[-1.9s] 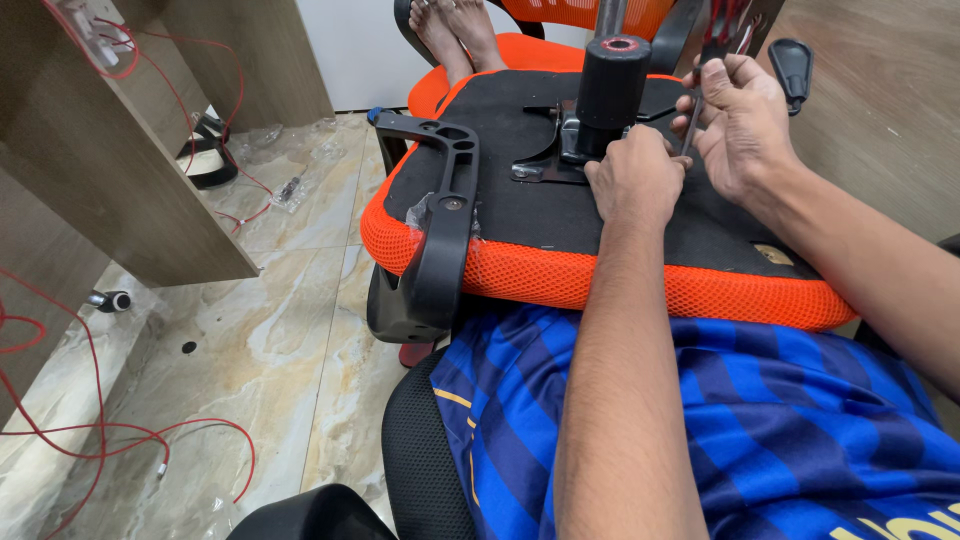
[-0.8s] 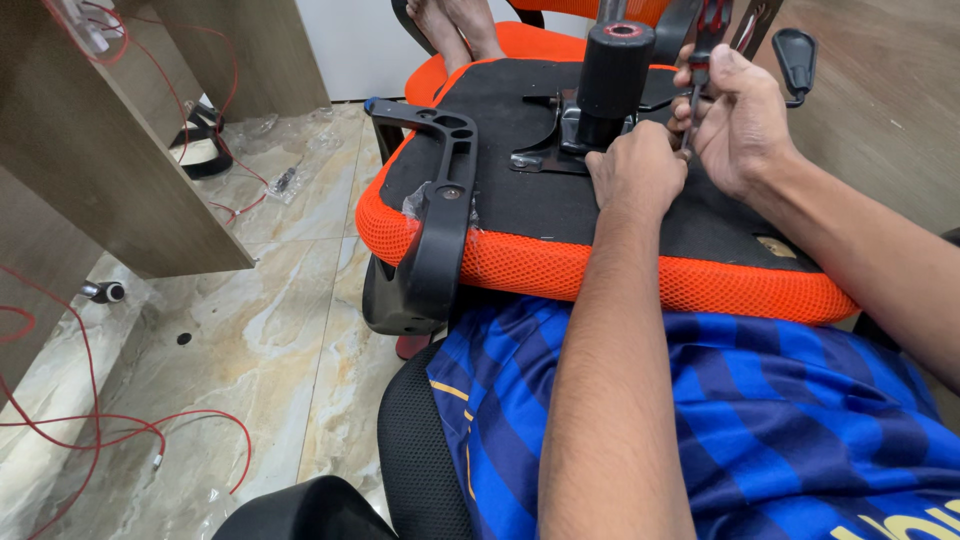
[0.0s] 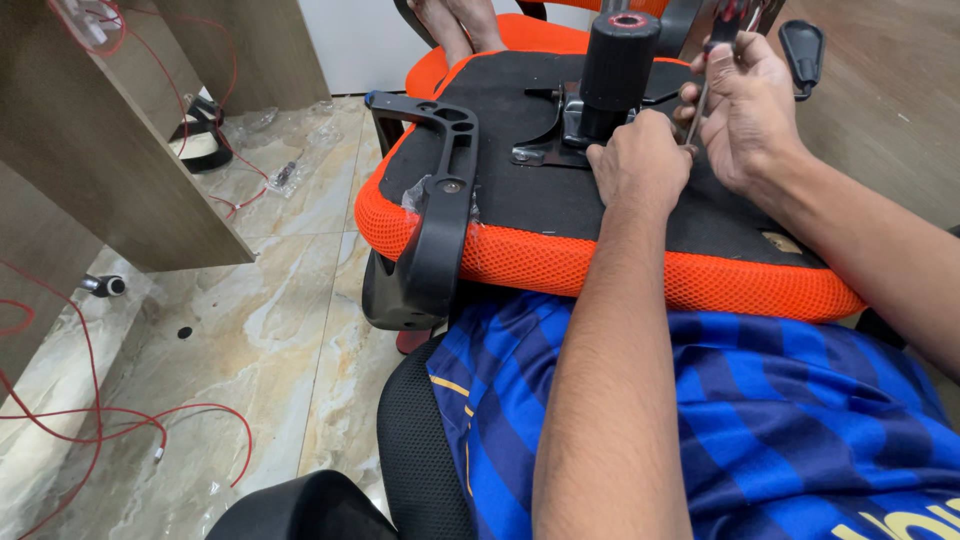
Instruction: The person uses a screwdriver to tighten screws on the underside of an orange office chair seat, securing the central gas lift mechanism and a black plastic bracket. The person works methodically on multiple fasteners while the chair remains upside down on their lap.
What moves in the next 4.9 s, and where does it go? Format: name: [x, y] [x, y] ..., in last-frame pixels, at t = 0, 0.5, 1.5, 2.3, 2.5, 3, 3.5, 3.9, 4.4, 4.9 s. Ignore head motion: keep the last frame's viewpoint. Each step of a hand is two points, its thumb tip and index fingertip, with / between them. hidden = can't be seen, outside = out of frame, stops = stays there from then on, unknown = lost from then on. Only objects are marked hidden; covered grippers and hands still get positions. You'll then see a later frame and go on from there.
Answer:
red and black screwdriver: [715, 50] [706, 53] [699, 58] [700, 58] [697, 62] [700, 63] [709, 63] [711, 62] [705, 64] [700, 58]

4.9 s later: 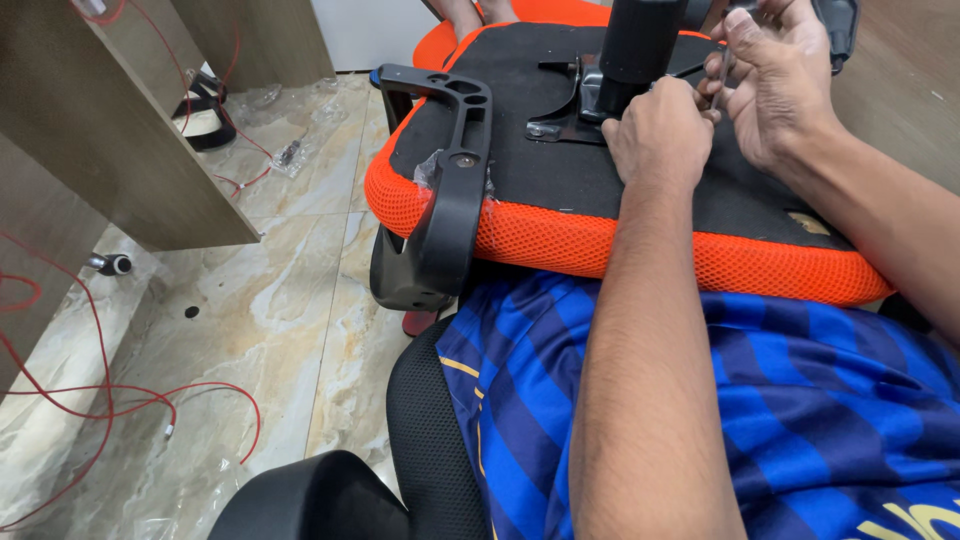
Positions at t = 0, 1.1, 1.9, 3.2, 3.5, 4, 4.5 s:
red and black screwdriver: [732, 23] [738, 23] [777, 15] [742, 8] [736, 10] [744, 15] [750, 13]
right hand: [739, 9]/[745, 10] outside/[741, 15] [750, 9]/[753, 3] outside/[747, 2] stops

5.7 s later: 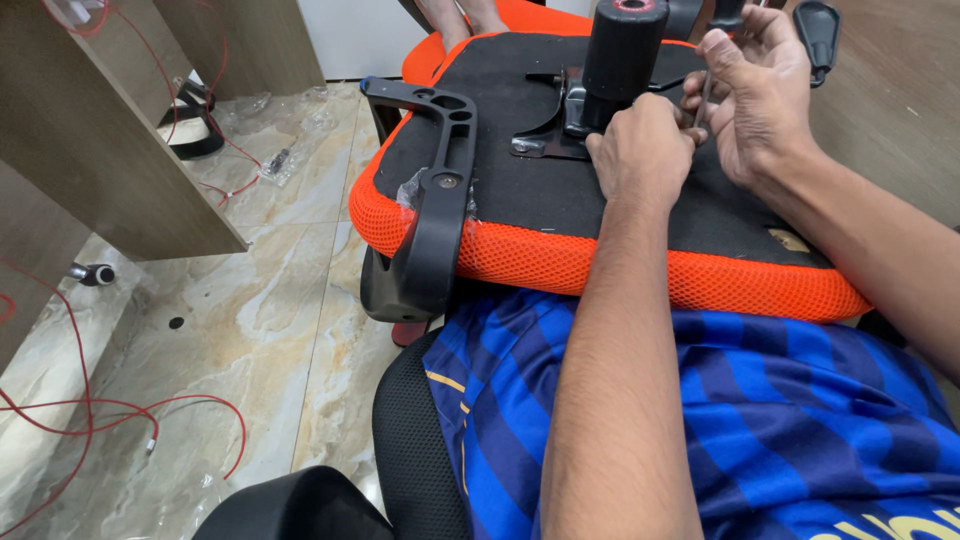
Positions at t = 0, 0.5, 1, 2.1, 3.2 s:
right hand: [718, 29]/[731, 17] [733, 14]/[734, 13] [743, 15]/[729, 20] [741, 20]/[732, 18] [750, 10]/[729, 18]

